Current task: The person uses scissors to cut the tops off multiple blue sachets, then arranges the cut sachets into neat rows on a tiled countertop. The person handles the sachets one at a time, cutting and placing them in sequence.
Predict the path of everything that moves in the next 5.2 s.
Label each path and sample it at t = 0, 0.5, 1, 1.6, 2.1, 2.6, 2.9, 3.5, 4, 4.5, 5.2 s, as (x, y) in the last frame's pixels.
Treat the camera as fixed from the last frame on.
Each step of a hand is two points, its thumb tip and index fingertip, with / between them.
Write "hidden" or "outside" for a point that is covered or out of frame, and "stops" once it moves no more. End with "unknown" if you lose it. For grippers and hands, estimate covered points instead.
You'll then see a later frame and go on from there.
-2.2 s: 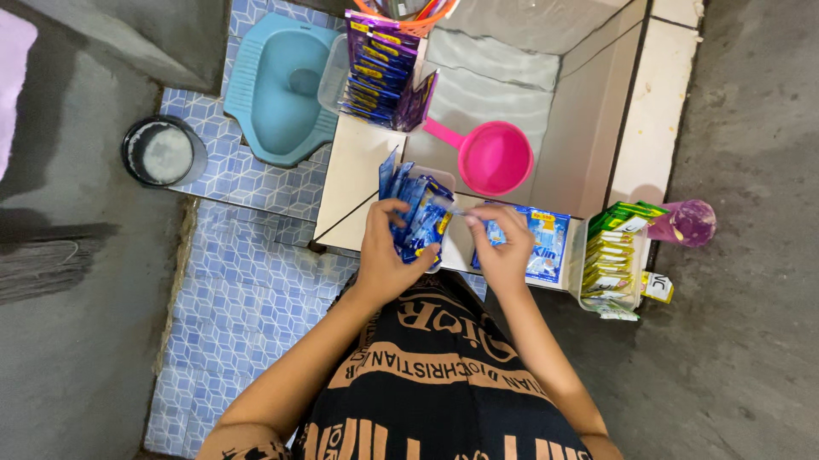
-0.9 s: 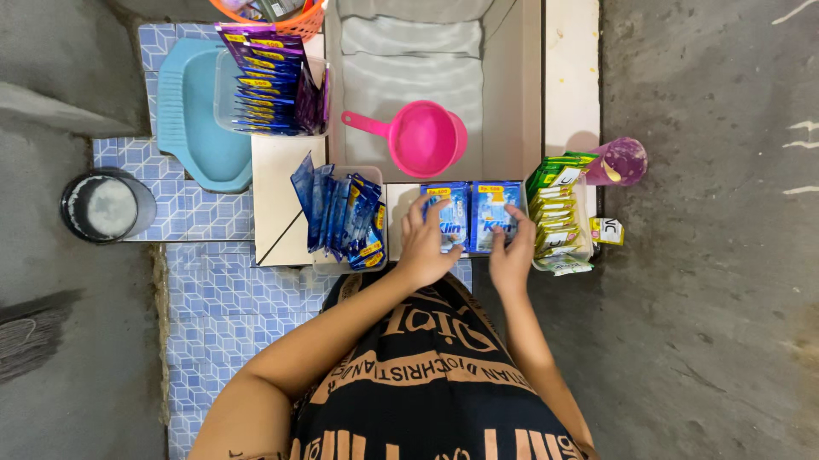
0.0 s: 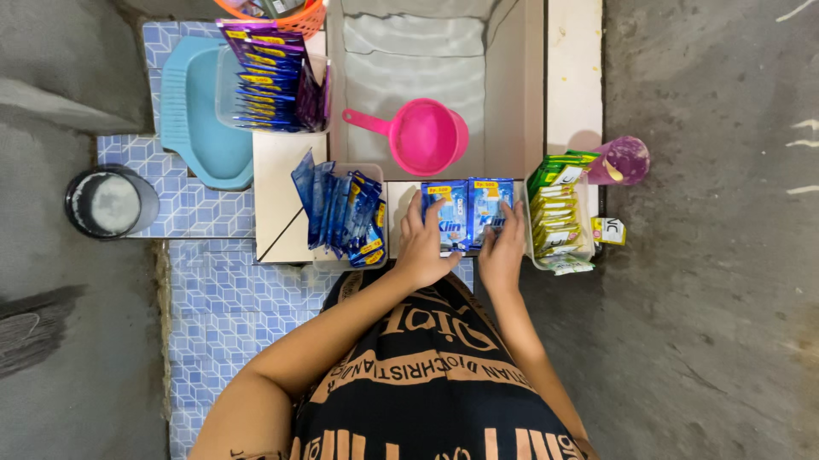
blue Klin sachet: hidden hidden (327, 212) (397, 211) (432, 222) (494, 230) (497, 222) (493, 218) (489, 216) (490, 214) (478, 226)
left hand: (458, 257)/(441, 198) (375, 248)/(371, 224) (327, 241)/(324, 231) (375, 237)/(359, 205) (416, 206)/(421, 200) (476, 237)/(468, 195) (468, 257)/(466, 200) (468, 259)/(470, 208) (470, 260)/(475, 212) (463, 263)/(466, 210) (335, 238)/(319, 211)
right hand: (490, 229)/(506, 204) (416, 233)/(406, 219) (343, 228)/(342, 208) (417, 216)/(413, 198) (476, 220)/(502, 191) (504, 232)/(513, 209) (514, 228)/(512, 214) (491, 235)/(506, 212) (494, 231)/(507, 207) (490, 229)/(507, 204) (364, 244)/(356, 212)

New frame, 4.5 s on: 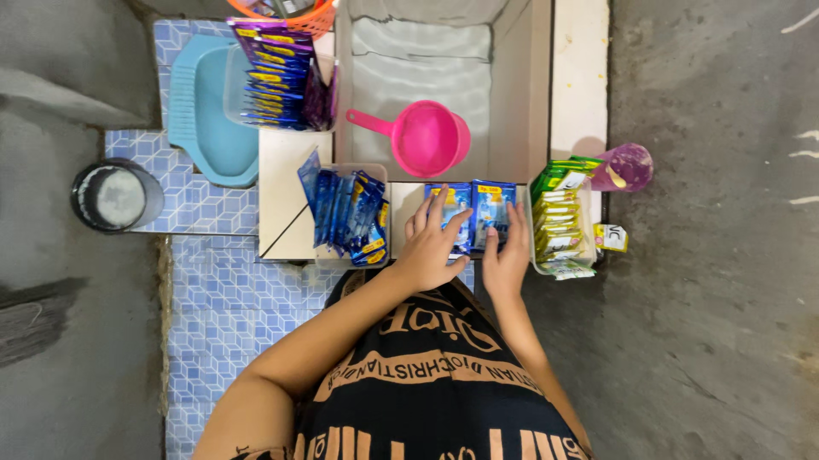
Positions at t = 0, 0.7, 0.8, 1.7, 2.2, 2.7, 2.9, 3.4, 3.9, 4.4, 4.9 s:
blue Klin sachet: (310, 179) (310, 179) (310, 179) (297, 198) (391, 199) (406, 247) (403, 230) (414, 221) (411, 217) (408, 220) (395, 222)
clear plastic tub of blue sachets: (352, 215) (352, 215) (350, 220) (330, 223) (330, 220) (330, 220) (330, 220) (330, 220) (330, 220) (330, 220) (318, 220)
left hand: (465, 262)/(470, 209) (339, 233)/(324, 206) (331, 229)/(315, 205) (291, 213)/(257, 202) (370, 247)/(353, 208) (394, 245)/(404, 215) (388, 232)/(390, 215) (420, 250)/(399, 210) (425, 241)/(391, 214) (422, 239)/(397, 209) (335, 235)/(329, 210)
right hand: (493, 228)/(511, 204) (367, 240)/(360, 209) (366, 238)/(362, 207) (350, 242)/(352, 201) (408, 214)/(406, 197) (420, 237)/(410, 228) (429, 219)/(444, 189) (421, 237)/(421, 222) (416, 251)/(413, 222) (419, 246)/(417, 218) (366, 241)/(361, 216)

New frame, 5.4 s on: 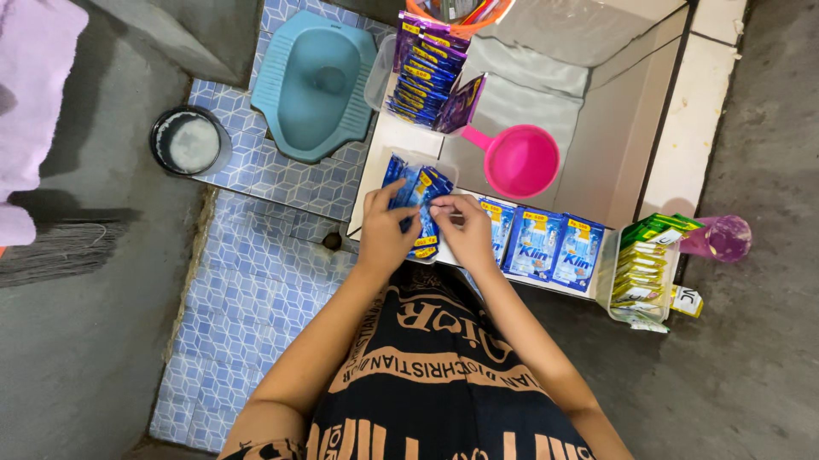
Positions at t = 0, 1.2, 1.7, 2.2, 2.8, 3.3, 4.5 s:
blue Klin sachet: (412, 194) (498, 237) (491, 236) (488, 235) (485, 231) (485, 231) hidden
blue Klin sachet: hidden hidden hidden hidden hidden (409, 199) (490, 236)
clear plastic tub of blue sachets: (418, 204) (418, 204) (418, 204) (418, 204) (403, 204) stops
left hand: (418, 219)/(417, 209) (478, 251)/(480, 207) (474, 254)/(474, 207) (485, 267)/(476, 214) (416, 224)/(414, 198) (404, 227)/(404, 214) (467, 249)/(479, 211)
right hand: (432, 210)/(433, 203) (511, 251)/(525, 230) (510, 272)/(516, 249) (508, 269)/(520, 247) (477, 246)/(480, 225) (421, 221)/(420, 202) (503, 246)/(521, 224)

